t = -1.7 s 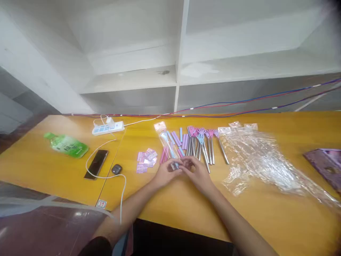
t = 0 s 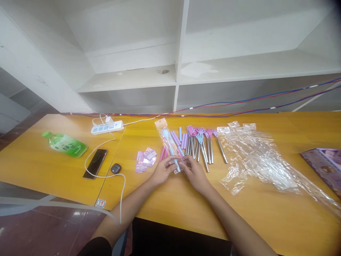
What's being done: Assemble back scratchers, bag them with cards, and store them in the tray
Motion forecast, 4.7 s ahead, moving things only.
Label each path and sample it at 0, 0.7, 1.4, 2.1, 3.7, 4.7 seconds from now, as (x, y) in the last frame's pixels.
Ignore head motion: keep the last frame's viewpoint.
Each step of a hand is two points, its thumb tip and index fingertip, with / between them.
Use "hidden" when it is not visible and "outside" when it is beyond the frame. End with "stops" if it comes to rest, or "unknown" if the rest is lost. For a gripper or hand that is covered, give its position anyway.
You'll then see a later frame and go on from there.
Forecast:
blue back scratcher in clear bag: (170, 146) (169, 148) (185, 169) (176, 185) (173, 198) (181, 198)
left hand: (179, 165)/(181, 159) (179, 167)/(182, 158) (174, 162)/(179, 161) (166, 152)/(167, 152) (166, 158)/(170, 153) (171, 158)/(178, 154)
right hand: (180, 162)/(181, 163) (181, 161)/(180, 162) (183, 158)/(185, 162) (171, 173)/(173, 175) unknown

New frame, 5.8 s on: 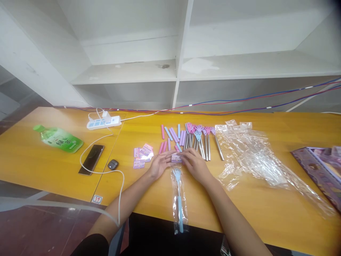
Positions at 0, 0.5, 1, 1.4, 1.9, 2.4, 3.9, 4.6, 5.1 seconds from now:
blue back scratcher in clear bag: (179, 194) (179, 193) (177, 193) (179, 192) (174, 189) (171, 188) (175, 190) (177, 190) (177, 188)
left hand: (166, 154)/(175, 151) (167, 154)/(175, 149) (169, 155)/(175, 148) (178, 162)/(177, 150) (175, 158)/(175, 153) (173, 156)/(173, 157) (176, 159)/(166, 160) (175, 158)/(164, 158) (173, 155)/(163, 157)
right hand: (182, 157)/(177, 156) (183, 158)/(178, 154) (182, 157)/(182, 149) (183, 154)/(179, 152) (182, 159)/(175, 156) (181, 160)/(175, 159) (174, 159)/(181, 162) (175, 157)/(182, 161) (178, 155)/(180, 160)

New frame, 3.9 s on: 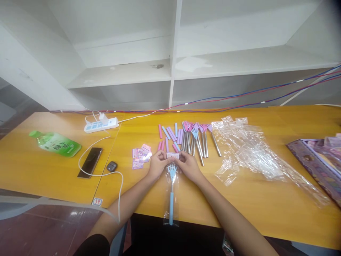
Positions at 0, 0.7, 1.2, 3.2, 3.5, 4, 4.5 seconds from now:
blue back scratcher in clear bag: (172, 188) (174, 189) (174, 187) hidden outside stops
small pink label card: (173, 156) (174, 155) (172, 154) hidden (338, 138) stops
purple-claw metal back scratcher: (215, 140) (215, 140) (215, 140) (215, 140) (215, 140) (214, 137) (205, 135)
left hand: (174, 158)/(164, 159) (173, 157)/(162, 157) (171, 154)/(161, 156) (174, 158)/(175, 164) (174, 161)/(176, 167) (176, 167)/(179, 171) (172, 159)/(175, 158)

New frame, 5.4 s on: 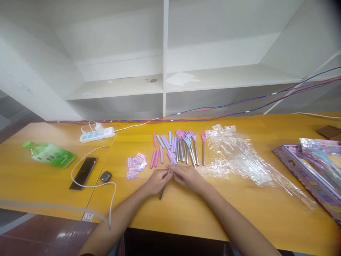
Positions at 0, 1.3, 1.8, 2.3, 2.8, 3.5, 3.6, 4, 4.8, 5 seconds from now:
purple-claw metal back scratcher: (167, 175) (181, 174) (181, 175) (196, 154) (191, 157) (188, 159) (188, 159) (188, 158) (184, 162) (184, 163)
light blue handle grip: hidden (170, 159) (157, 158) (165, 165) (165, 167) (163, 169) (163, 169) (162, 168) (158, 168) (157, 168)
left hand: (172, 173)/(168, 181) (168, 168)/(171, 173) (158, 159)/(164, 160) (166, 165)/(169, 162) (167, 166)/(169, 165) (164, 170)/(167, 166) (165, 170)/(167, 166) (166, 168)/(166, 166) (151, 161)/(155, 164) (150, 161)/(153, 165)
right hand: (175, 173)/(168, 168) (178, 165)/(182, 167) (180, 166)/(174, 159) (203, 151)/(205, 149) (196, 153)/(197, 151) (192, 155)/(190, 154) (192, 155)/(190, 154) (202, 150)/(204, 140) (201, 151)/(199, 159) (200, 152)/(198, 160)

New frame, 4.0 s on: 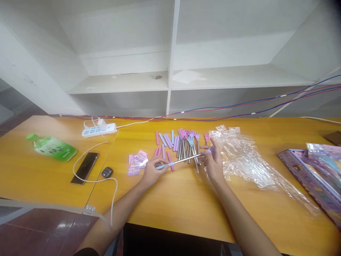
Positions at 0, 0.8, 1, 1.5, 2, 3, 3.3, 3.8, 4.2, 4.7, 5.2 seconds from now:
purple-claw metal back scratcher: (192, 157) (187, 161) (187, 162) (182, 163) (193, 160) (239, 145) (236, 146) (228, 147) (224, 146) (216, 150) (201, 155)
light blue handle grip: (164, 166) (159, 166) (159, 166) (160, 167) (170, 170) (164, 159) (166, 162) (165, 172) stops
purple handle grip: (168, 140) (168, 140) (168, 140) (168, 140) (168, 140) (168, 140) (168, 140) (168, 137) (168, 137) (170, 145) (165, 159)
left hand: (168, 166)/(168, 164) (153, 159)/(157, 162) (152, 159)/(155, 163) (154, 161)/(157, 166) (173, 173)/(175, 172) (165, 160)/(166, 160) (163, 160)/(165, 156) (172, 142)/(171, 139) (169, 140)/(169, 138) (167, 147)/(168, 147) (160, 159)/(163, 160)
right hand: (205, 150)/(208, 140) (204, 151)/(202, 159) (203, 151)/(201, 159) (194, 155)/(194, 163) (194, 155)/(194, 151) (233, 144)/(231, 144) (230, 143)/(227, 146) (223, 143)/(224, 152) (219, 143)/(221, 152) (219, 144)/(214, 147) (200, 152)/(196, 154)

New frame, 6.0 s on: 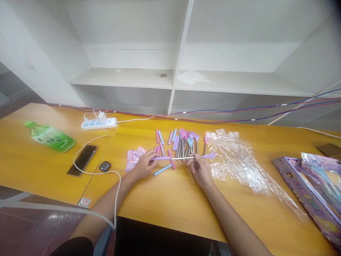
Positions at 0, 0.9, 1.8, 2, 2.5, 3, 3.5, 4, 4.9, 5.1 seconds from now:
purple-claw metal back scratcher: (193, 157) (192, 159) (189, 159) (186, 161) (185, 161) (187, 162) (185, 163) (180, 165) (178, 164) (178, 163)
purple handle grip: (163, 158) (163, 159) (160, 159) (157, 162) (156, 162) (158, 163) (159, 164) (160, 166) (162, 164) (164, 163)
left hand: (158, 159)/(161, 159) (159, 163)/(163, 162) (156, 159)/(158, 161) (159, 162)/(157, 162) (161, 164)/(157, 162) (162, 166)/(158, 165) (164, 166)/(160, 165) (167, 168)/(162, 168) (166, 168)/(162, 164) (168, 167)/(165, 162)
right hand: (196, 154)/(189, 156) (193, 155)/(188, 161) (201, 154)/(200, 156) (197, 155)/(198, 161) (196, 157)/(196, 162) (196, 156)/(198, 163) (194, 157)/(195, 164) (187, 160)/(188, 166) (185, 163)/(181, 163) (178, 160)/(181, 162)

